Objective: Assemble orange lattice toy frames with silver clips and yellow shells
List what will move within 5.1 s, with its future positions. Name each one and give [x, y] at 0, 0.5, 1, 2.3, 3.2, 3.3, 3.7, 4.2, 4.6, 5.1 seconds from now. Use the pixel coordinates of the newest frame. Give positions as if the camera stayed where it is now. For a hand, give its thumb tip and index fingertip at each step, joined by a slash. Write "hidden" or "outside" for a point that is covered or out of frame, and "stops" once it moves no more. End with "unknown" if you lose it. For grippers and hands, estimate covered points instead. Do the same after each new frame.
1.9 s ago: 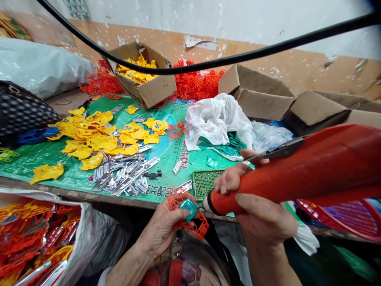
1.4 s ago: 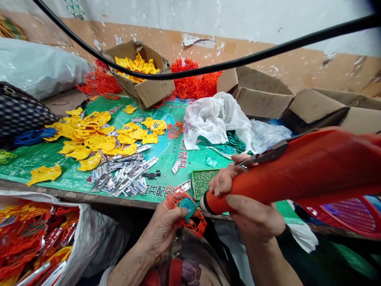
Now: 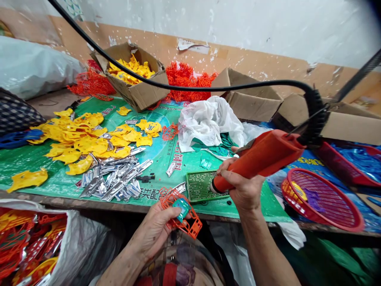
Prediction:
orange electric screwdriver: [262, 159] [260, 159] [271, 176] [270, 199] [254, 71] stops
orange lattice frame with teal insert: [182, 213] [180, 213] [180, 212] [177, 213] [179, 198] [179, 195] [178, 188] [174, 187] [167, 190] [163, 185]
silver clip: hidden hidden hidden hidden [239, 160] [236, 164] [238, 162] [188, 175] [176, 178] [182, 177]
left hand: [184, 208]/[184, 198] [182, 207]/[182, 198] [183, 206]/[185, 198] [184, 205]/[186, 194] [180, 197]/[180, 191] [180, 194]/[179, 188] [167, 175]/[175, 181] [168, 177]/[171, 172] [159, 166]/[169, 173] [161, 167]/[167, 173]
right hand: [222, 170]/[231, 166] [221, 169]/[233, 162] [239, 193]/[247, 154] [199, 213]/[210, 178] [234, 160]/[229, 156] [239, 168]/[233, 164] [233, 168]/[229, 171] [186, 180]/[186, 178] [174, 183]/[175, 176] [180, 172]/[180, 160]

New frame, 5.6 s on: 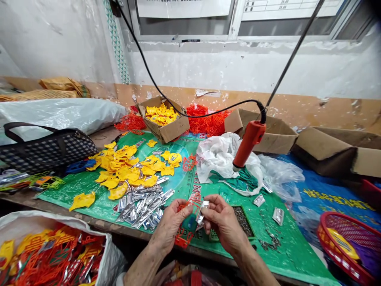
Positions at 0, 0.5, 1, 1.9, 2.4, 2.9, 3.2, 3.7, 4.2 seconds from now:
orange lattice frame with teal insert: [188, 222] [187, 215] [187, 208] [195, 203] [197, 205] [198, 208] [197, 210] [201, 204] [201, 204]
silver clip: [202, 211] [197, 216] [207, 199] [197, 214] hidden hidden hidden hidden hidden
left hand: [194, 205]/[191, 206] [187, 203]/[184, 197] [182, 207]/[181, 199] [195, 214]/[203, 209] [188, 223]/[202, 218] [185, 227]/[201, 223] [185, 228]/[202, 224] [191, 223]/[198, 213] [189, 221]/[195, 219]
right hand: [201, 208]/[204, 203] [198, 214]/[202, 215] [209, 201]/[210, 204] [200, 216]/[198, 214] [204, 226]/[204, 220] [206, 229]/[205, 224] [207, 230]/[201, 220] [210, 223]/[207, 218] [208, 223]/[206, 216]

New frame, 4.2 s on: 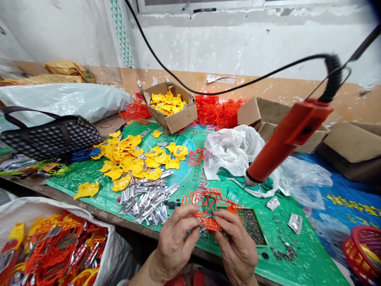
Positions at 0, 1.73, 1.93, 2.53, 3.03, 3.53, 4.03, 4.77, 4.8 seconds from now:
orange electric screwdriver: [287, 141] [287, 141] [279, 154] [286, 182] [304, 197] [299, 199] [298, 201] [292, 201] [291, 200]
orange lattice frame with teal insert: [208, 207] [198, 237] [196, 236] [201, 233] [201, 234] [201, 233] [204, 234] hidden hidden
left hand: [194, 225]/[202, 225] [202, 239]/[212, 236] [201, 238]/[209, 234] [203, 237]/[208, 238] [203, 234]/[208, 228] [204, 233]/[209, 226] [208, 238]/[215, 232] unknown

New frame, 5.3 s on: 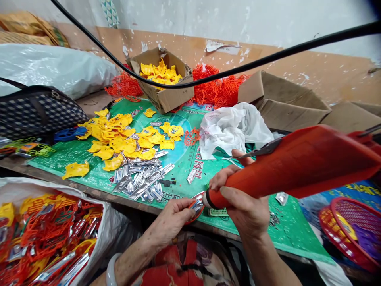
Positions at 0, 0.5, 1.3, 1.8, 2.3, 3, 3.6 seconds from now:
orange electric screwdriver: [292, 167] [293, 179] [300, 174] [292, 175] [289, 175] [296, 165] [277, 166]
orange lattice frame with teal insert: hidden [194, 212] [193, 202] [195, 205] [194, 206] [196, 207] [193, 214]
silver clip: hidden [197, 204] [194, 194] [195, 198] [192, 202] [196, 205] hidden
right hand: [221, 187]/[233, 157] [212, 194]/[218, 184] [249, 181]/[257, 177] [245, 181]/[251, 183] [243, 182]/[249, 183] [229, 189]/[244, 154] [213, 192]/[223, 157]

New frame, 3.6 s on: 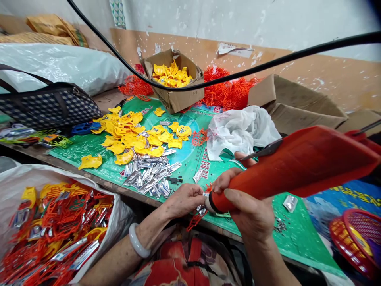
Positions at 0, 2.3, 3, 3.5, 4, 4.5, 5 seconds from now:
orange electric screwdriver: [292, 168] [329, 95] stops
orange lattice frame with teal insert: [199, 211] [188, 192] [174, 194] [175, 186] [179, 190] [193, 182] [206, 179]
silver clip: hidden hidden [173, 164] [195, 177] [197, 188] hidden hidden
left hand: [209, 201]/[201, 205] [192, 211]/[196, 205] [167, 190]/[178, 188] [172, 190]/[177, 182] [179, 201]/[188, 195] [189, 202]/[194, 177] [201, 195]/[209, 188]

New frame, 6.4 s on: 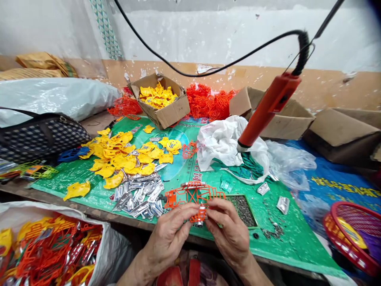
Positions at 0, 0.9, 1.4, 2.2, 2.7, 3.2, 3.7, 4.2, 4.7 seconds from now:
orange lattice frame with teal insert: [195, 199] [193, 202] [194, 202] [192, 207] [194, 207] [194, 206] [197, 206] [193, 210] [195, 210]
silver clip: [194, 185] [193, 188] [194, 188] [193, 192] [195, 192] [195, 191] [200, 192] [192, 196] [192, 195]
silver clip: [201, 213] [195, 208] [196, 207] [197, 211] [197, 212] [196, 213] [199, 214] stops
left hand: [188, 221]/[204, 214] [183, 211]/[187, 193] [182, 206]/[187, 192] [179, 212]/[186, 196] [179, 213]/[189, 204] [177, 212]/[188, 204] [184, 220]/[194, 213] [186, 225]/[190, 233] [191, 230]/[199, 231]
right hand: [208, 217]/[203, 214] [205, 221]/[198, 214] [201, 220]/[197, 213] [201, 225]/[196, 218] [202, 225]/[198, 219] [202, 224]/[199, 218] [205, 226]/[200, 219] [203, 228]/[198, 224] [206, 228]/[200, 223]

